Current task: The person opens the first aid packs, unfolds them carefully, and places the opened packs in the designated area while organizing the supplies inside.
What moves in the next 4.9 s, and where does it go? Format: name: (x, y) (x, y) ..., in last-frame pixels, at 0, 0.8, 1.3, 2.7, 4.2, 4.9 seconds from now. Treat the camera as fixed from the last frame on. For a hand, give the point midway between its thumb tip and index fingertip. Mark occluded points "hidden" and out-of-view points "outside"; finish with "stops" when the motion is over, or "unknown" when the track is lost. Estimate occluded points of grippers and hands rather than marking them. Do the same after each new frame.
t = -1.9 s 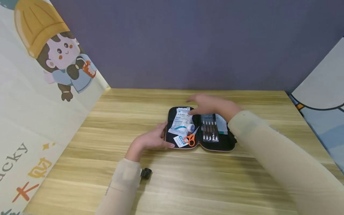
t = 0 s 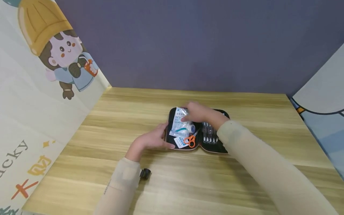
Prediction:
white gauze packet with teal stripe: (182, 123) (201, 102) (232, 113) (218, 120) stops
right hand: (182, 114) (212, 96) (245, 105) (227, 120) stops

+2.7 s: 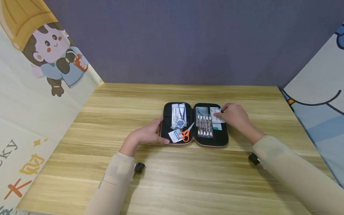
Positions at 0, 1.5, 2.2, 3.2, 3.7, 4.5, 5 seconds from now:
clear pack of cotton swabs: (205, 126) (205, 126) (205, 126) (205, 126) (206, 125) (209, 123) (223, 122)
right hand: (220, 114) (221, 116) (220, 117) (223, 112) (207, 110) (208, 114) (230, 116)

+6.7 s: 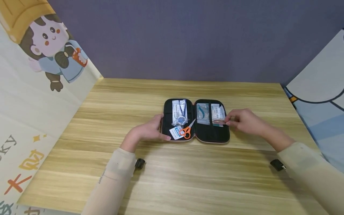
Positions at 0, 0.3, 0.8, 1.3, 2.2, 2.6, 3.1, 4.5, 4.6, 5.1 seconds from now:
clear pack of cotton swabs: (223, 122) (216, 123) (210, 122) (207, 122) (212, 124) stops
small blue-white tape roll: (182, 120) (182, 120) (182, 120) (182, 120) (182, 120) (182, 115) (201, 114) (220, 130) (219, 130) (212, 130)
right hand: (229, 124) (222, 124) (218, 125) (217, 125) (183, 120) (185, 117) (207, 115) (225, 133) (224, 133) (220, 133)

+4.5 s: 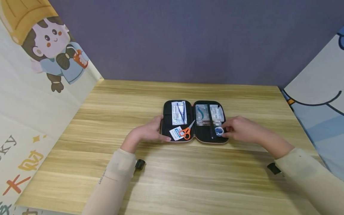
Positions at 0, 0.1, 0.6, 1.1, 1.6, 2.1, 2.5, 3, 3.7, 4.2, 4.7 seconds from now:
small blue-white tape roll: (219, 131) (218, 131) (211, 131) stops
orange-handled scissors: (187, 130) (187, 130) (187, 130) (187, 130) (187, 130) (187, 130) (187, 130) (187, 130) (187, 130) (187, 130) (194, 130)
left hand: (169, 128) (170, 128) (170, 129) (170, 129) (170, 128) (171, 128) (175, 126) (173, 126) (175, 125) (194, 130) (190, 134)
right hand: (223, 134) (222, 134) (218, 135) (222, 134) (216, 132) (224, 128) (230, 129) stops

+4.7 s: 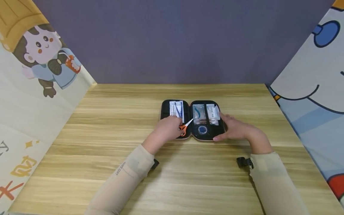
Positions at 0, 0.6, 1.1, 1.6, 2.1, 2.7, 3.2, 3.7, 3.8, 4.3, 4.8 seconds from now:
orange-handled scissors: (184, 127) (180, 119) (173, 118) (175, 120) (172, 122) (172, 125) (171, 126) hidden hidden hidden hidden
left hand: (182, 132) (178, 120) (171, 117) (172, 118) (172, 122) (175, 127) (176, 127) (181, 114) (182, 114) (179, 118) (173, 120)

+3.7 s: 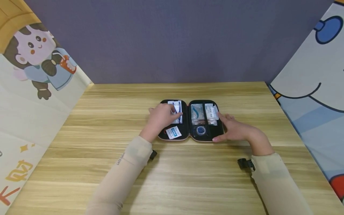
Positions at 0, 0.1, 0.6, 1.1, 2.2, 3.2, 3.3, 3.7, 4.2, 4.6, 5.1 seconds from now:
blue plastic tweezers: (177, 109) (177, 109) (178, 112) (178, 117) (180, 120) (178, 125) (178, 124) (176, 122) (176, 125) hidden hidden
left hand: (179, 114) (180, 115) (177, 119) (171, 120) (175, 124) (172, 127) (172, 127) (170, 126) (171, 125) (175, 130) (173, 133)

